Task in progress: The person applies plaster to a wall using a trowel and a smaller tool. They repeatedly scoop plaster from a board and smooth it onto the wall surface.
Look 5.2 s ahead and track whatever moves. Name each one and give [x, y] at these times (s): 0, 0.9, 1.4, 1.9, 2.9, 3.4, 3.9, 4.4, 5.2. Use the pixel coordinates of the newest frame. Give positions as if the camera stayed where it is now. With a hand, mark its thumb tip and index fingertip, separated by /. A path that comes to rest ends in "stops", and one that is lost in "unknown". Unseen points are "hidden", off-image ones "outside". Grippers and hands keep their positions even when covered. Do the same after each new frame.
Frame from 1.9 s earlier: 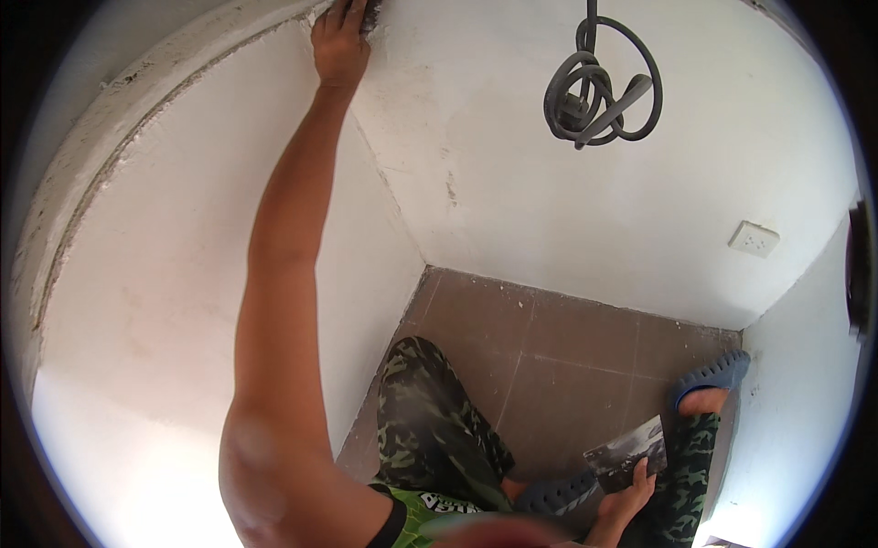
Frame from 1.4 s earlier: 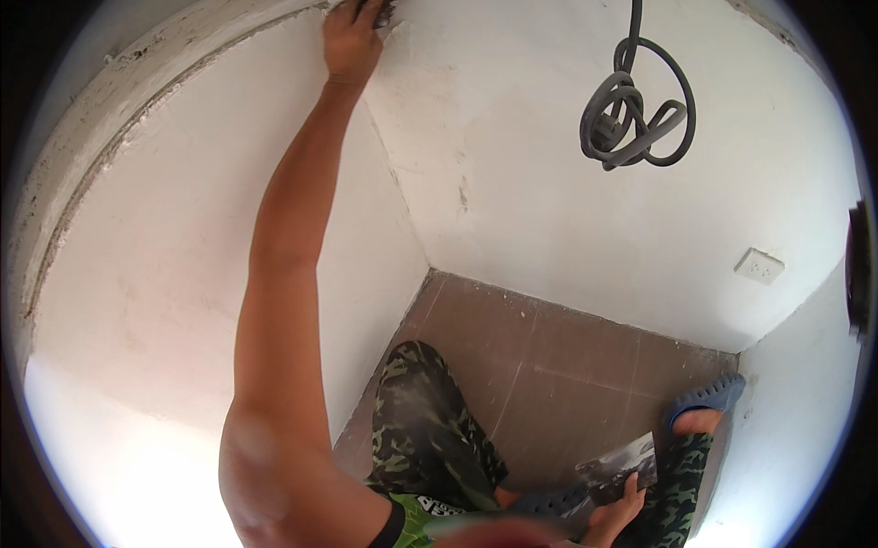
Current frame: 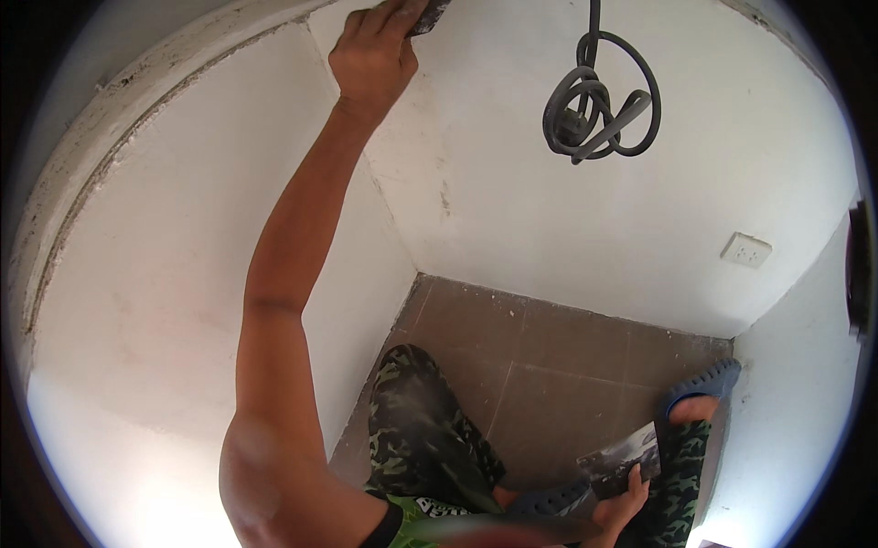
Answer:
flat metal plaster scraper: [418, 14] [350, 19] [360, 30] [403, 43] [340, 41] [358, 36] [336, 25] [359, 58] [347, 29]
left hand: [395, 30]/[421, 1] [341, 38]/[359, 8] [354, 50]/[371, 17] [386, 53]/[399, 27] [352, 49]/[343, 43] [353, 54]/[360, 28] [332, 39]/[343, 9] [343, 67]/[355, 40] [342, 35]/[352, 6]

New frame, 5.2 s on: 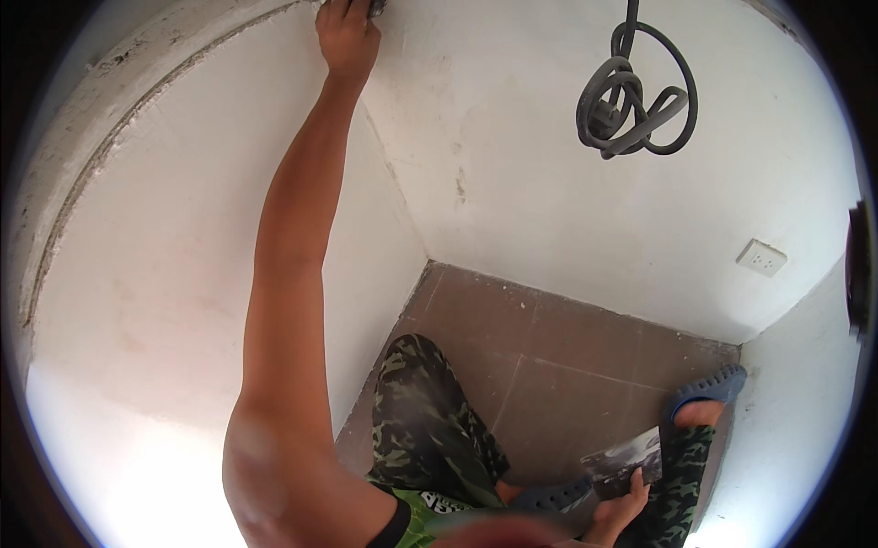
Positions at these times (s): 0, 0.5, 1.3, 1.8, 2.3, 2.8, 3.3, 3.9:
flat metal plaster scraper: [365, 7] [322, 26] outside [465, 7] [471, 1] outside outside [445, 37]
left hand: [359, 14]/outside [336, 40]/[334, 42] [397, 0]/outside [454, 19]/outside outside [427, 8]/outside outside [427, 44]/[441, 16]

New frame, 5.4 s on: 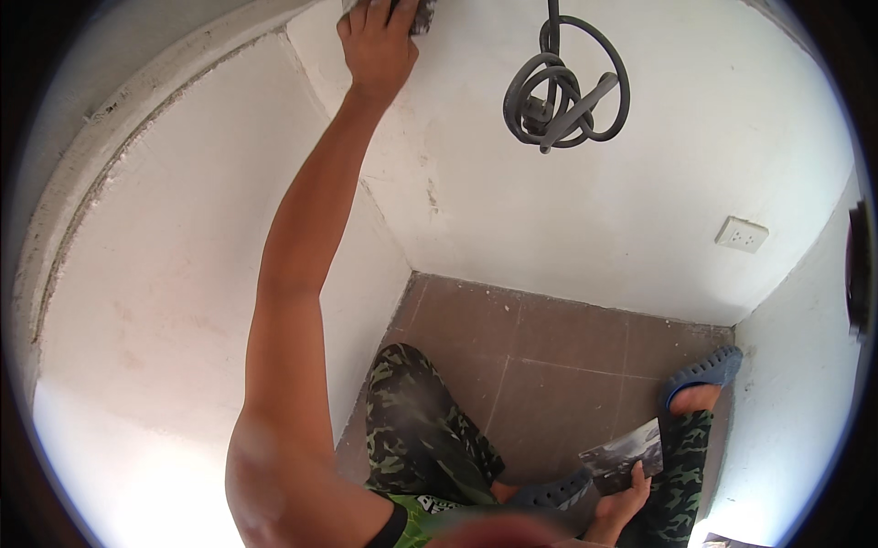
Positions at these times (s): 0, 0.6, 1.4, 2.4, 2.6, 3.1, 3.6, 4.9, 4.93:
flat metal plaster scraper: [403, 12] [428, 49] [283, 56] [355, 32] [418, 6] [293, 53] [350, 32] [512, 42] [518, 49]
left hand: [398, 26]/outside [415, 55]/[440, 26] [296, 64]/[296, 64] [348, 43]/[361, 11] [406, 15]/outside [310, 61]/[307, 55] [360, 36]/[348, 26] [511, 45]/[504, 14] [519, 54]/[517, 20]

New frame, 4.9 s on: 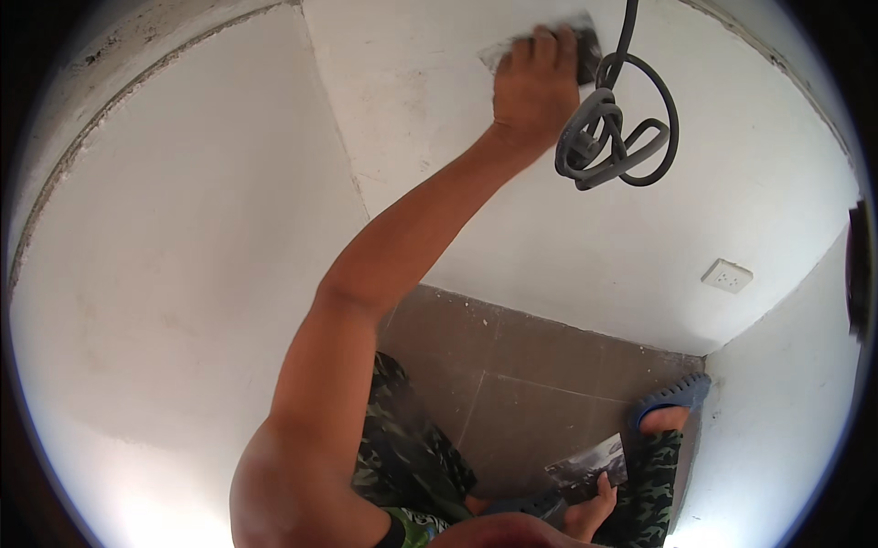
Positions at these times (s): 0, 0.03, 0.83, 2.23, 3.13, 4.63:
flat metal plaster scraper: [551, 56] [556, 65] [433, 34] [537, 18] [572, 23] [537, 14]
left hand: [549, 58]/[549, 26] [556, 69]/[563, 36] [409, 44]/[449, 3] [523, 22]/outside [547, 35]/[557, 6] [538, 32]/outside

